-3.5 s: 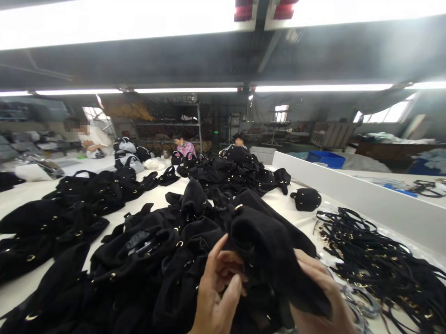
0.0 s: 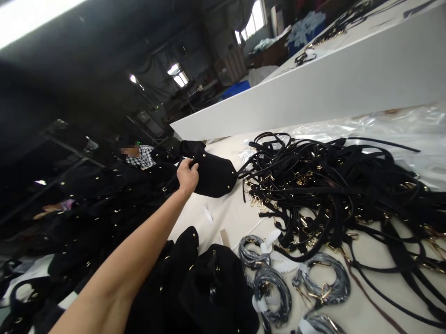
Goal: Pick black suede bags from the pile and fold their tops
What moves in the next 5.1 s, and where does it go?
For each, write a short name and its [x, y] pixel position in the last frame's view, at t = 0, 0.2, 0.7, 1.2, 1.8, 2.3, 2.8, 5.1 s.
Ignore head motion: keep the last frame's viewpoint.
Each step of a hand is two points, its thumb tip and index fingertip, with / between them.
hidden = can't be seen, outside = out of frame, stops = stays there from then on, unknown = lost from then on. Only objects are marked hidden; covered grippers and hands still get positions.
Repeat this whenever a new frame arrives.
black suede bag: [211, 173] [193, 182] hidden hidden hidden hidden hidden hidden
left hand: [196, 164]/[195, 164] [181, 169]/[182, 168] unknown

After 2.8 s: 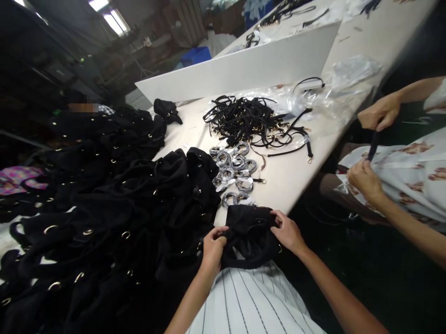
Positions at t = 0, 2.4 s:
left hand: [225, 243]/[226, 229] [240, 244]/[240, 228]

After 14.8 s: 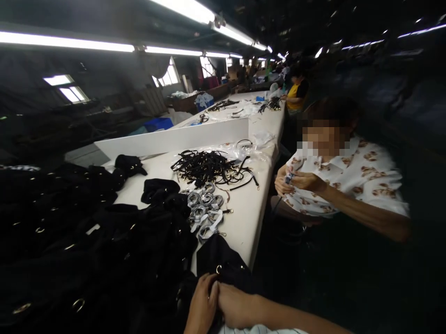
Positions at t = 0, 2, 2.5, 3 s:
right hand: [222, 317]/[211, 312] [224, 258]/[222, 245] [240, 264]/[231, 256] [240, 263]/[231, 254]

